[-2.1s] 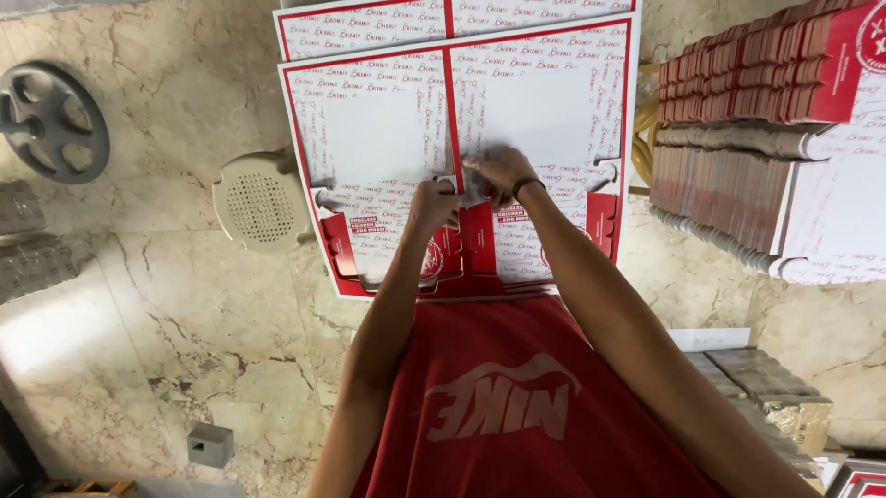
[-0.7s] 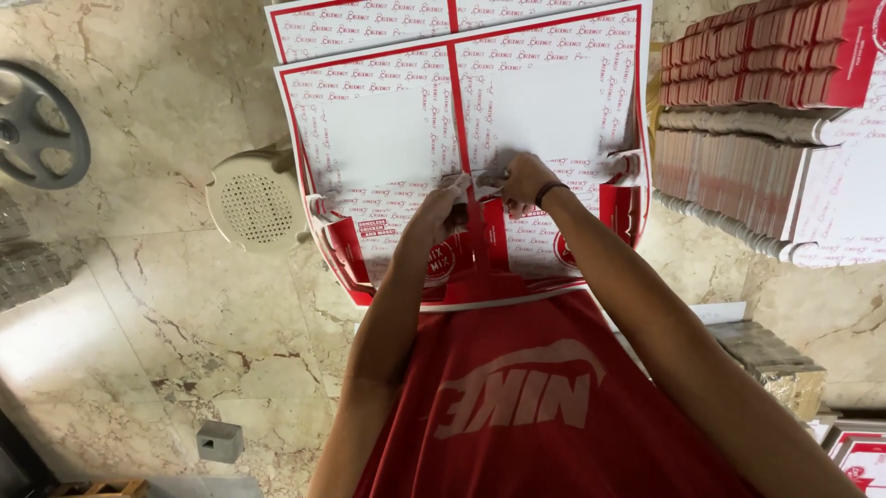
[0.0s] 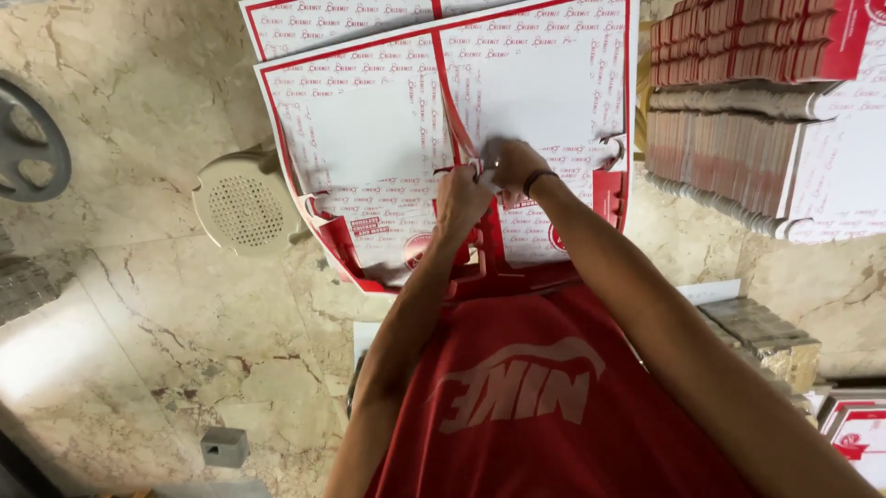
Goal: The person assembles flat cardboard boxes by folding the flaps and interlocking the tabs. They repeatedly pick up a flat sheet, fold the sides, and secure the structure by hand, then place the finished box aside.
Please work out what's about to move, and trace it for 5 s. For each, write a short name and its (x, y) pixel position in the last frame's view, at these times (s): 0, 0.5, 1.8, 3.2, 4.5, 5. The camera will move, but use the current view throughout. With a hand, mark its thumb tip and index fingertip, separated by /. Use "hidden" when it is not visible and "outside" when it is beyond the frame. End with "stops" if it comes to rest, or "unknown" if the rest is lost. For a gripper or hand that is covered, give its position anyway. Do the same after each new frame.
red and white die-cut cardboard sheet frame: (455, 155) (460, 158) (455, 155) (450, 160) (454, 168) (432, 200)
left hand: (493, 181)/(486, 196) (495, 184)/(488, 195) (479, 178)/(480, 179) (481, 171)/(475, 159) (349, 85)/(324, 44) (297, 188)/(277, 160)
right hand: (491, 186)/(483, 175) (483, 181)/(483, 167) (464, 166)/(488, 171) (473, 177)/(489, 177) (453, 292)/(454, 290) (445, 297)/(455, 285)

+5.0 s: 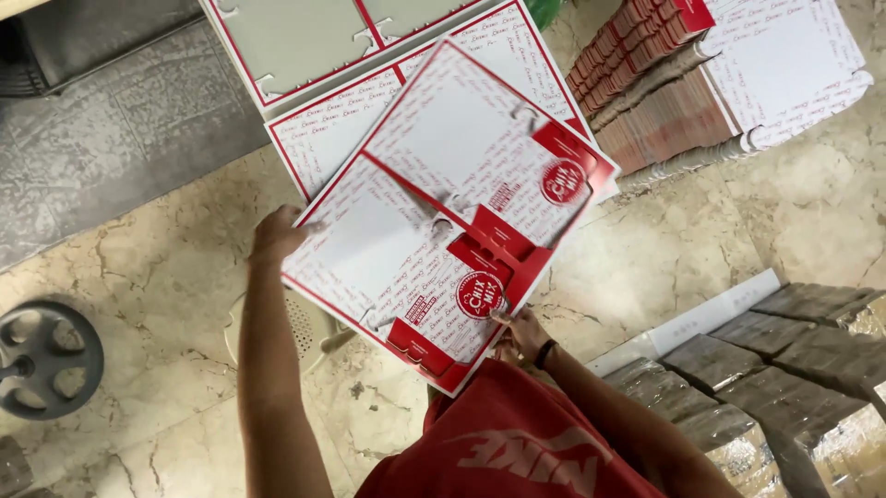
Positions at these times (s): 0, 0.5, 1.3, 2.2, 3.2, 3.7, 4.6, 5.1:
red and white die-cut cardboard sheet frame: (446, 214) (455, 226) (459, 208) (443, 164) (431, 172) (427, 166) (440, 160) (433, 165)
left hand: (330, 225)/(308, 216) (416, 371)/(412, 368) (368, 333)/(357, 320) (571, 200)/(543, 168) (584, 204)/(561, 152) (564, 212)/(561, 150) (562, 194)/(573, 153) (569, 201)/(571, 152)
right hand: (488, 310)/(493, 304) (635, 245)/(581, 242) (593, 220)/(600, 222) (598, 217)/(594, 220) (587, 209)/(595, 205) (584, 207)/(593, 202) (598, 190)/(609, 198) (593, 199)/(603, 204)

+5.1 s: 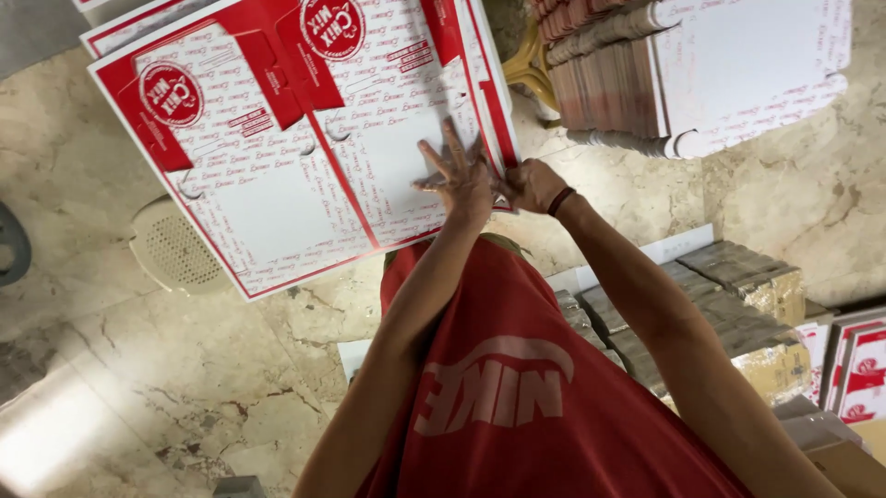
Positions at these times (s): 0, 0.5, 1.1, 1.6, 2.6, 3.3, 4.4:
red and white die-cut cardboard sheet frame: (316, 127) (321, 133) (321, 143) (315, 139) (321, 153) (317, 140) (335, 138)
flat Chix Mix box blank: (395, 100) (403, 104) (399, 105) (399, 120) (402, 135) (390, 118) (403, 110)
left hand: (470, 190)/(481, 133) (451, 192)/(477, 134) (414, 204)/(443, 163) (372, 210)/(420, 183) (366, 191)/(421, 185) (382, 200)/(429, 170) (379, 205)/(436, 172)
right hand: (501, 187)/(514, 191) (493, 204)/(503, 228) (478, 222)/(474, 230) (409, 229)/(409, 255) (372, 232)/(375, 259) (385, 230)/(378, 234) (388, 231)/(396, 232)

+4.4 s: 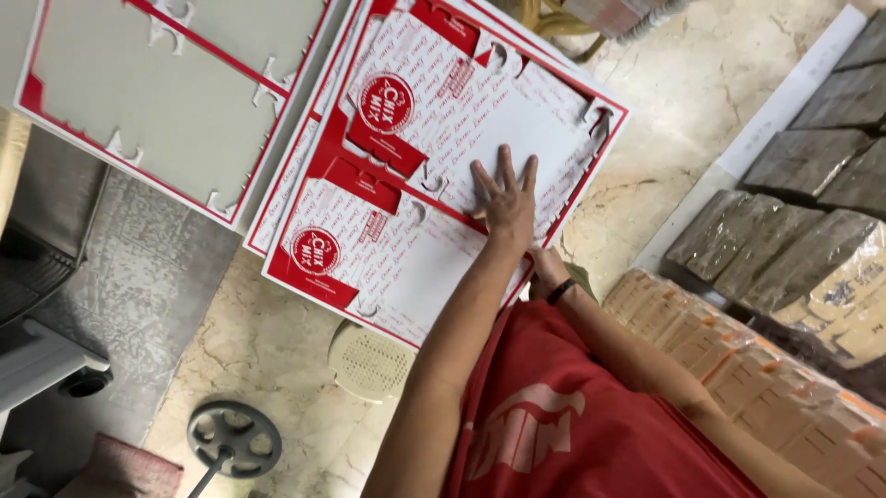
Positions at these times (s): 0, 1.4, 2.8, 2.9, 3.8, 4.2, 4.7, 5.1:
red and white die-cut cardboard sheet frame: (432, 194) (430, 191) (430, 191) (430, 191) (430, 191) (407, 185) (431, 210) (428, 209)
flat Chix Mix box blank: (473, 127) (462, 124) outside outside outside stops
left hand: (502, 219)/(533, 157) (597, 220)/(581, 200) (613, 15)/outside outside outside (494, 259)/(451, 260) (480, 267)/(423, 253) (474, 277)/(428, 252)
right hand: (519, 241)/(524, 239) (607, 152)/(585, 179) outside outside outside (599, 155)/(587, 153) (503, 260)/(515, 246) (523, 268)/(523, 262)

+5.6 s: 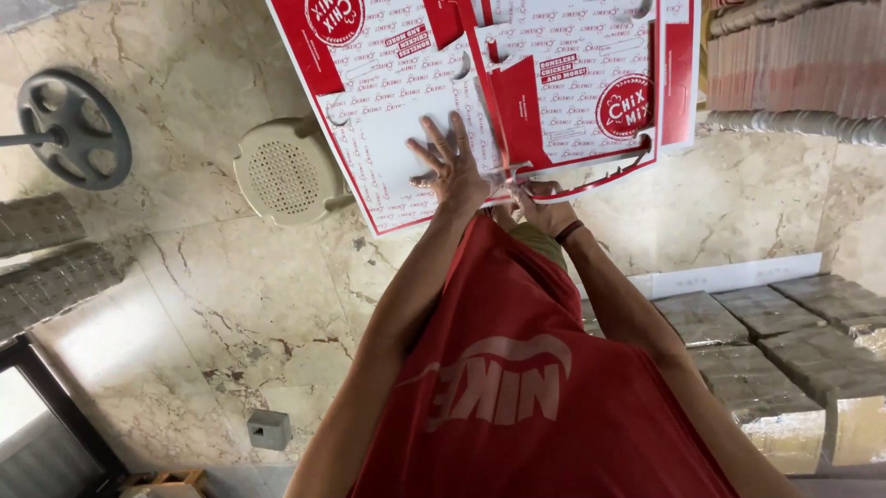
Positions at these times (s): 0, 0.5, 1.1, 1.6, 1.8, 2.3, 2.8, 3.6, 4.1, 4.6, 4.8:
red and white die-cut cardboard sheet frame: (480, 76) (485, 76) (458, 111) (468, 124) (466, 113) (469, 86) (473, 42) (482, 58) (481, 56) (491, 53) (489, 52)
flat Chix Mix box blank: (399, 97) (407, 90) (421, 109) (419, 110) (419, 93) (424, 84) (397, 76) (388, 87) (407, 92) (418, 94) (407, 91)
left hand: (471, 186)/(453, 113) (431, 193)/(442, 140) (369, 182)/(421, 156) (369, 191)/(409, 153) (369, 183)/(410, 157) (345, 153)/(308, 104) (348, 158)/(321, 93) (328, 136)/(314, 93) (326, 128)/(322, 72) (335, 121)/(332, 84) (326, 119)/(326, 88)
right hand: (509, 187)/(510, 200) (494, 200)/(489, 208) (392, 216)/(394, 224) (368, 223)/(365, 239) (359, 228)/(356, 233) (403, 257)/(413, 243) (668, 122)/(699, 109) (653, 137)/(671, 130) (659, 56)/outside (677, 41)/outside (685, 30)/outside

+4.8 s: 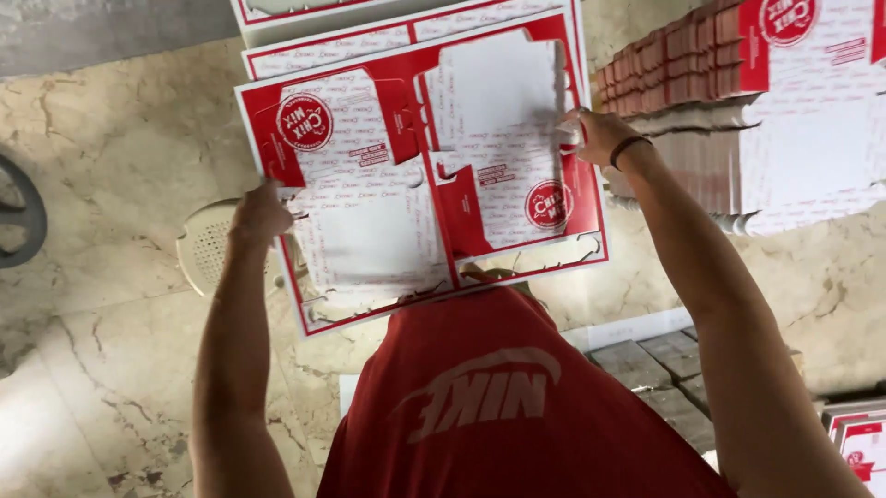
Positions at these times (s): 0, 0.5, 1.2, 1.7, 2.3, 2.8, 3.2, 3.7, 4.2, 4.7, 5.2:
red and white die-cut cardboard sheet frame: (431, 169) (430, 173) (442, 185) (451, 177) (429, 62) outside outside outside outside outside outside
left hand: (282, 219)/(283, 191) (246, 228)/(255, 189) (289, 221)/(279, 193) (281, 215)/(281, 184) (212, 127)/(212, 70) outside outside outside outside outside outside
right hand: (577, 157)/(570, 122) (605, 146)/(588, 105) (599, 155)/(587, 123) (619, 152)/(612, 124) (662, 24)/outside outside outside outside outside outside outside

